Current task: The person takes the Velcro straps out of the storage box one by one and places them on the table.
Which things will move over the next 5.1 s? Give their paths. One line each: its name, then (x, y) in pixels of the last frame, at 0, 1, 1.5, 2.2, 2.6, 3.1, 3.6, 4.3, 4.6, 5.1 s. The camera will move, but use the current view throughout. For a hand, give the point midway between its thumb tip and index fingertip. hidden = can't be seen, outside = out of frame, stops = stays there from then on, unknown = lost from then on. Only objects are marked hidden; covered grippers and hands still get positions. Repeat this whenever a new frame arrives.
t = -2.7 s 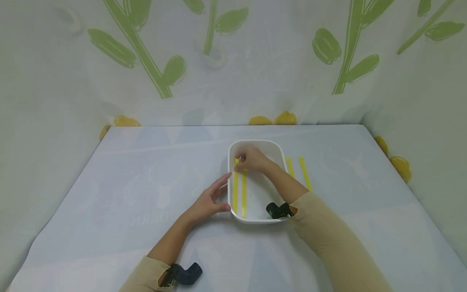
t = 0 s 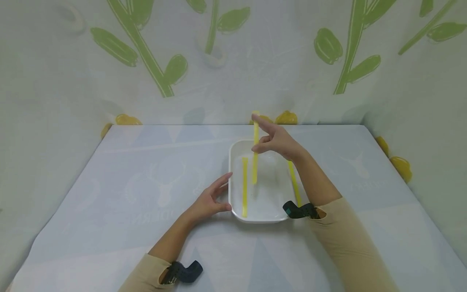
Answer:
yellow Velcro strap: (255, 149) (301, 153) (320, 164) (325, 183) (322, 185) stops
right hand: (251, 132) (299, 136) (316, 147) (322, 168) (317, 171) (317, 178) (318, 173) (313, 160) (306, 154) (289, 146)

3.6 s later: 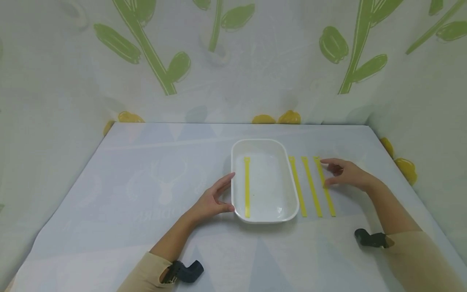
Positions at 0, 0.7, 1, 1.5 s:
right hand: (322, 174) (317, 161) (310, 155) (292, 146)

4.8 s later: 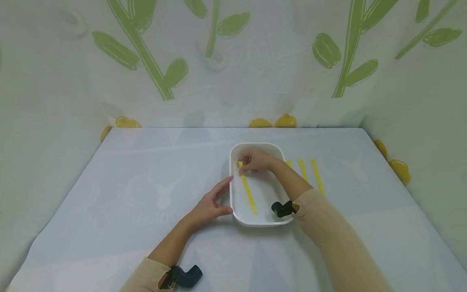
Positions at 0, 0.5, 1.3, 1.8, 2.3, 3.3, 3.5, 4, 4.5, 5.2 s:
yellow Velcro strap: (247, 187) (248, 182) (252, 168) (250, 162) (256, 155) (300, 150) (309, 155) (328, 169) (335, 184) (335, 190)
right hand: (238, 168) (236, 161) (238, 150) (242, 145) (248, 140) (295, 135) (305, 138) (323, 153) (330, 169) (327, 178)

